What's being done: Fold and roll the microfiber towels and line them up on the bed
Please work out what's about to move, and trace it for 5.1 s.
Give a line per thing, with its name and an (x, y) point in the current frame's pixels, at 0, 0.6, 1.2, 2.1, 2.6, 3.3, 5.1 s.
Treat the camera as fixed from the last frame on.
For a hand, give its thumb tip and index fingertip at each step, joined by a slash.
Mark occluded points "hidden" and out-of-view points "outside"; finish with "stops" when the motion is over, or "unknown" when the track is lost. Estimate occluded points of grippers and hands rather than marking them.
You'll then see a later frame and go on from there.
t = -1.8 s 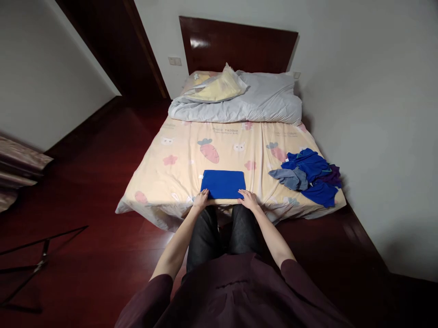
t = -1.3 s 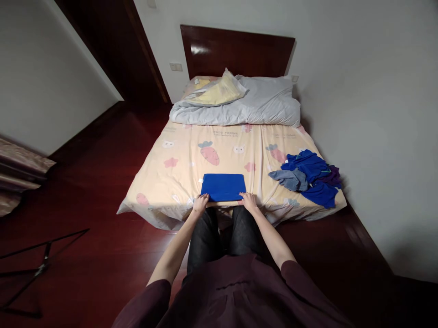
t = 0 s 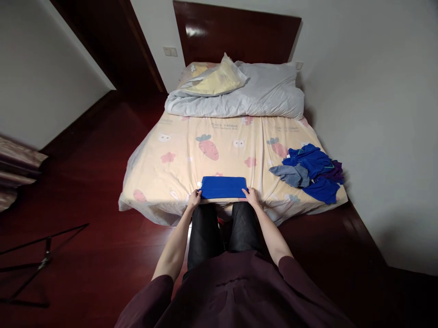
royal blue microfiber towel: (224, 188) (224, 186) (224, 187) (224, 188) (225, 189) (225, 185) (158, 163)
left hand: (201, 190)/(201, 192) (204, 197)/(208, 188) (205, 198)/(212, 188) (201, 186)/(201, 186) (201, 183)/(200, 186) unknown
right hand: (243, 190)/(244, 191) (244, 191)/(242, 186) (245, 195)/(238, 187) (242, 184)/(244, 185) (243, 185)/(245, 181) (245, 184)/(243, 182) (141, 167)/(147, 160)

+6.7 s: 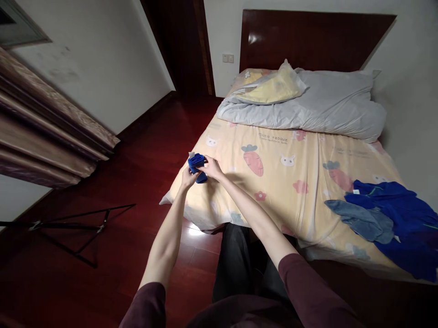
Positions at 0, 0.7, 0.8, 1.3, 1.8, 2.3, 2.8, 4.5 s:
royal blue microfiber towel: (198, 168) (199, 164) (198, 165) (204, 160) stops
gray-blue microfiber towel: (365, 221) (365, 221) (365, 221) (365, 221) (365, 221) (375, 229) (325, 264) (209, 327)
royal blue microfiber towel: hidden hidden hidden hidden hidden hidden (411, 259) (375, 237)
right hand: (197, 168)/(197, 161) (194, 159)/(196, 154) (193, 159)/(196, 152) (204, 162)/(220, 145) (343, 244)/(343, 242) (359, 226)/(351, 219) (302, 303)/(304, 280) (379, 251)/(392, 241)

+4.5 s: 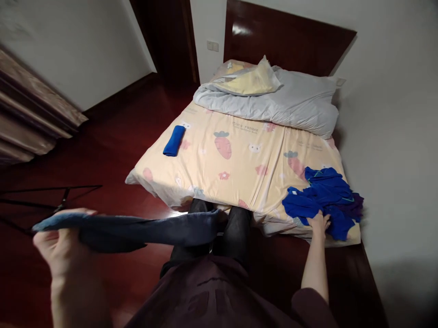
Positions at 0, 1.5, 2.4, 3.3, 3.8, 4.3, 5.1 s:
gray-blue microfiber towel: (133, 232) (169, 219) (225, 234) (204, 182) (211, 189) (228, 163) (224, 168)
left hand: (84, 208)/(93, 217) (85, 197)/(72, 199) (218, 218)/(226, 215) (132, 155)/(141, 153) (131, 150)/(136, 149) (174, 118)/(171, 118) (174, 176)/(179, 175)
right hand: (308, 216)/(319, 209) (261, 220)/(260, 219) (246, 213)/(253, 221) (313, 193)/(306, 186) (314, 192)/(313, 190) (298, 151)/(300, 155) (270, 197)/(267, 195)

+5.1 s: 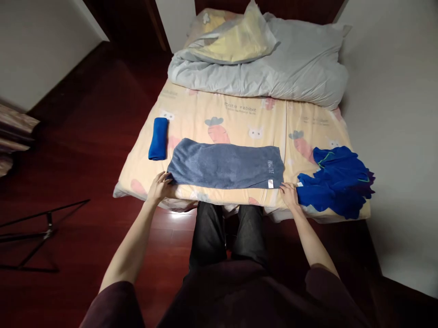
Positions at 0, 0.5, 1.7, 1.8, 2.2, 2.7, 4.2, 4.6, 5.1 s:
left hand: (170, 184)/(175, 181) (165, 192)/(174, 191) (202, 176)/(200, 164) (202, 176)/(200, 165) (200, 175)/(199, 165) (183, 162)/(184, 154) (189, 154)/(184, 147) (190, 155)/(186, 146) (191, 151)/(186, 141)
right hand: (282, 189)/(278, 187) (283, 198)/(276, 196) (242, 173)/(245, 165) (255, 173)/(258, 165) (272, 175)/(276, 168) (270, 175)/(276, 167) (278, 154)/(278, 152) (278, 150)/(277, 153) (268, 159)/(269, 150)

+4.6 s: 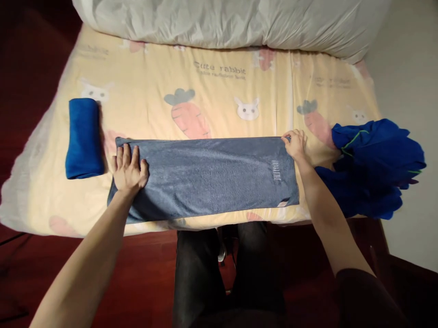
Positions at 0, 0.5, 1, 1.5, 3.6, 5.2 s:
gray-blue microfiber towel: (209, 178) (208, 175) (207, 171) (213, 174) (209, 172) (150, 210)
left hand: (145, 160)/(136, 145) (145, 152)/(136, 136) (168, 151)/(160, 137) (131, 203)/(126, 186) (219, 218)/(222, 213) unknown
right hand: (284, 134)/(283, 138) (270, 149)/(271, 136) (267, 148)/(271, 136) (281, 175)/(281, 160) (208, 140)/(213, 139) (257, 152)/(280, 80)

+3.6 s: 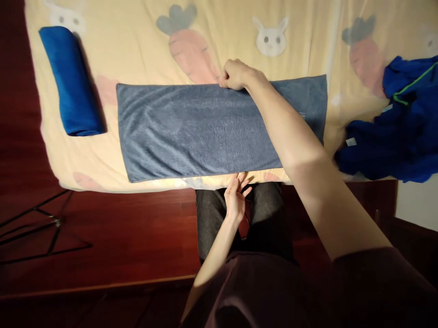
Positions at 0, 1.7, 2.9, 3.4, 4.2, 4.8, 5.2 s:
gray-blue microfiber towel: (222, 129) (166, 143) hidden (218, 103) (231, 137) (233, 145) (234, 146)

